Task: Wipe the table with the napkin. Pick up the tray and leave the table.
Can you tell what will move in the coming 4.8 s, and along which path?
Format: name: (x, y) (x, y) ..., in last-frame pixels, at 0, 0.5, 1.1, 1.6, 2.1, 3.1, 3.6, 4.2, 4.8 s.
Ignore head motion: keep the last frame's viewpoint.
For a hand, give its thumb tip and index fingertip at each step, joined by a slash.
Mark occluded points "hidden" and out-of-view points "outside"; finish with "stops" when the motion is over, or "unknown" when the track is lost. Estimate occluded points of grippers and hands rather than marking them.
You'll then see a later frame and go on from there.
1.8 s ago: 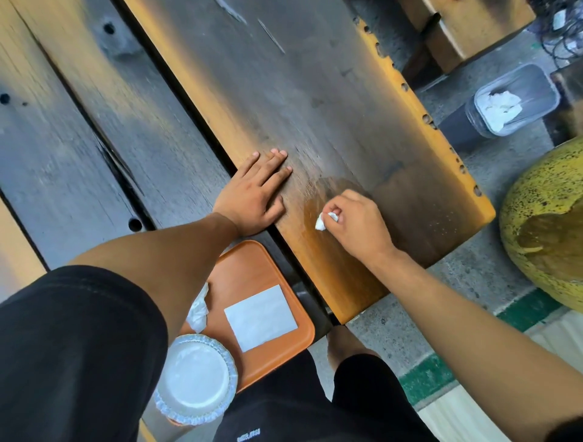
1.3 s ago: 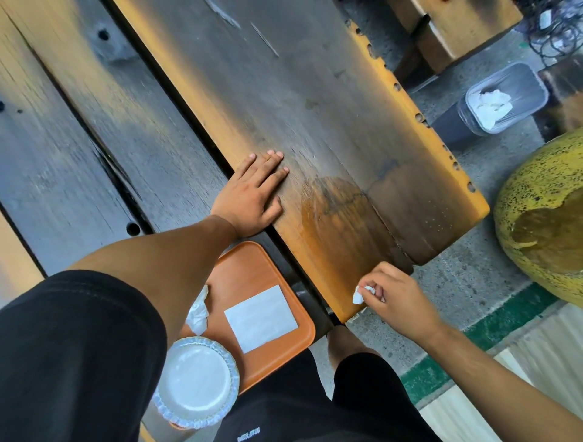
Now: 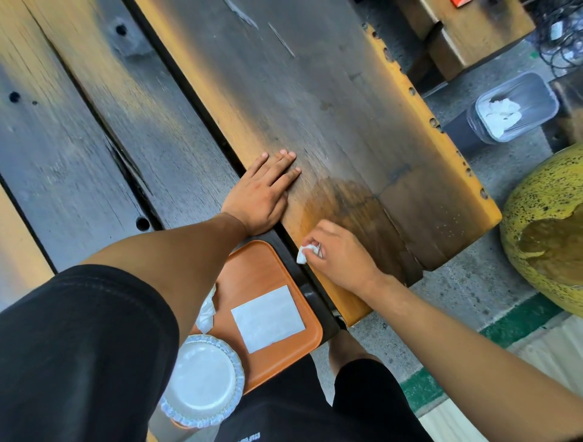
crumpled white napkin: (306, 253) (360, 318) (371, 243) (388, 299) (368, 238) (271, 280) (236, 279) (252, 273) (252, 273)
left hand: (285, 192)/(294, 167) (285, 191)/(295, 166) (286, 191)/(294, 166) (285, 193)/(294, 165) (286, 193)/(294, 164) (284, 193)/(293, 168) (286, 197)/(294, 167) (223, 206)/(230, 185) (92, 321)/(98, 295)
right hand: (307, 253)/(308, 250) (360, 314)/(358, 318) (370, 243)/(374, 241) (393, 296)/(395, 297) (374, 235)/(377, 233) (274, 275)/(275, 274) (236, 278)/(241, 270) (266, 242)/(267, 221) (310, 263)/(297, 239)

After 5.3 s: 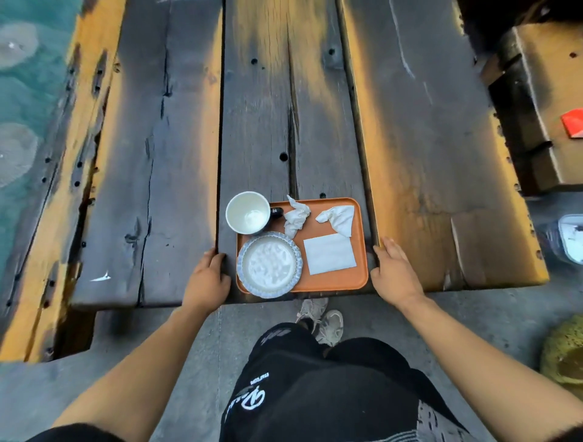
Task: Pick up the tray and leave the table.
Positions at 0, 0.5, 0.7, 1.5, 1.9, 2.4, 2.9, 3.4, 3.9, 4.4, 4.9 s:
crumpled white napkin: (338, 219) (338, 219) (338, 219) (338, 219) (338, 219) (338, 219) (338, 219) (338, 219) (338, 219) (336, 219) (320, 219)
orange tray with dishes: (302, 246) (302, 246) (302, 246) (302, 246) (302, 246) (302, 246) (302, 246) (302, 246) (302, 248) (300, 249) (287, 252)
left hand: (223, 277)/(220, 257) (231, 337)/(228, 328) (238, 346)/(237, 343) (232, 310)/(234, 314) (229, 307)/(230, 318) (223, 288)/(226, 297) (226, 251)/(231, 250) (240, 242)/(239, 241) (237, 241)/(236, 245) (230, 245)/(231, 247) (217, 253)/(215, 257)
right hand: (380, 268)/(379, 244) (370, 323)/(368, 302) (361, 331)/(362, 320) (336, 313)/(338, 318) (350, 305)/(350, 315) (370, 287)/(371, 299) (363, 243)/(362, 247) (360, 234)/(359, 241) (361, 234)/(358, 240) (360, 237)/(359, 244) (344, 235)/(344, 243)

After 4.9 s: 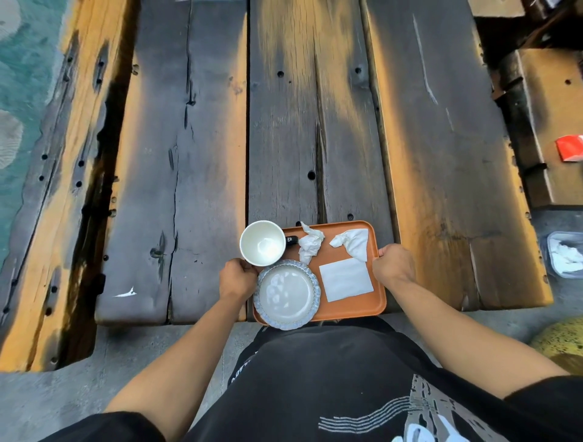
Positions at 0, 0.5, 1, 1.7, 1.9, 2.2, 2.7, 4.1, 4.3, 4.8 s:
crumpled white napkin: (352, 242) (317, 244) (283, 269) (209, 340) (179, 375) (138, 424) outside outside outside outside
orange tray with dishes: (318, 272) (293, 282) (274, 316) (225, 388) (201, 423) outside outside outside outside outside
left hand: (249, 272)/(249, 276) (224, 304)/(221, 312) (215, 363)/(215, 377) outside outside outside outside outside outside outside
right hand: (374, 258)/(374, 266) (340, 251)/(345, 261) (313, 271)/(320, 279) (239, 319)/(247, 322) (216, 342)/(219, 346) (178, 382)/(183, 389) (110, 432)/(115, 441) outside outside outside

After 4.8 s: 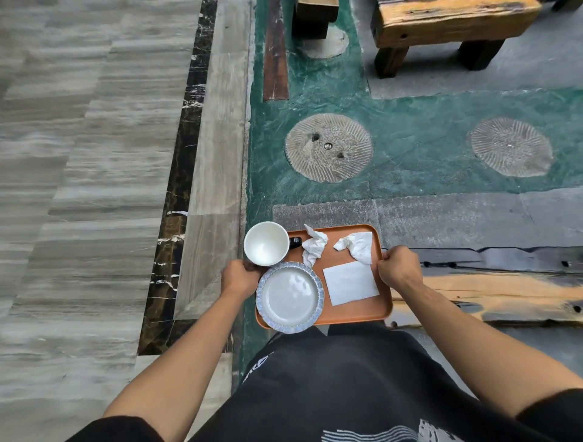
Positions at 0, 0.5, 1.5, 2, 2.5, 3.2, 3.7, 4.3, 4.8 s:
crumpled white napkin: (356, 245) (350, 198) (367, 100) (358, 62) (355, 32) outside outside outside outside
orange tray with dishes: (322, 276) (319, 224) (340, 121) (332, 81) (330, 49) outside outside outside outside
left hand: (267, 267)/(259, 271) (267, 221)/(260, 227) (295, 122)/(289, 126) (291, 80)/(285, 85) (293, 48)/(285, 52) (317, 3)/(312, 2) outside outside outside
right hand: (385, 267)/(382, 272) (375, 220)/(375, 225) (387, 108)/(387, 118) (374, 70)/(374, 77) (371, 45)/(369, 49) outside outside outside outside

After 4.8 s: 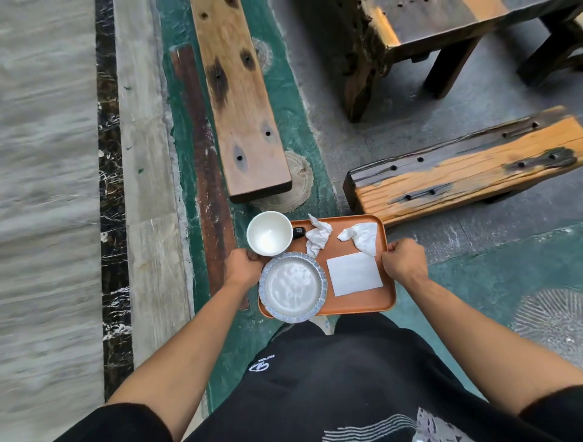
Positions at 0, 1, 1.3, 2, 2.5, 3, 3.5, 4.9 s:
crumpled white napkin: (361, 236) (366, 102) (362, 73) (346, 13) outside outside outside outside
orange tray with dishes: (326, 267) (336, 129) (332, 98) (315, 33) (318, 13) outside outside outside
left hand: (260, 261)/(256, 266) (281, 128)/(279, 129) (278, 96)/(274, 101) (278, 22)/(267, 26) (274, 10)/(269, 7) outside outside outside
right hand: (388, 255)/(385, 263) (385, 117)/(385, 124) (382, 90)/(380, 95) (362, 34)/(358, 38) (365, 16)/(359, 16) outside outside (414, 9)/(408, 5)

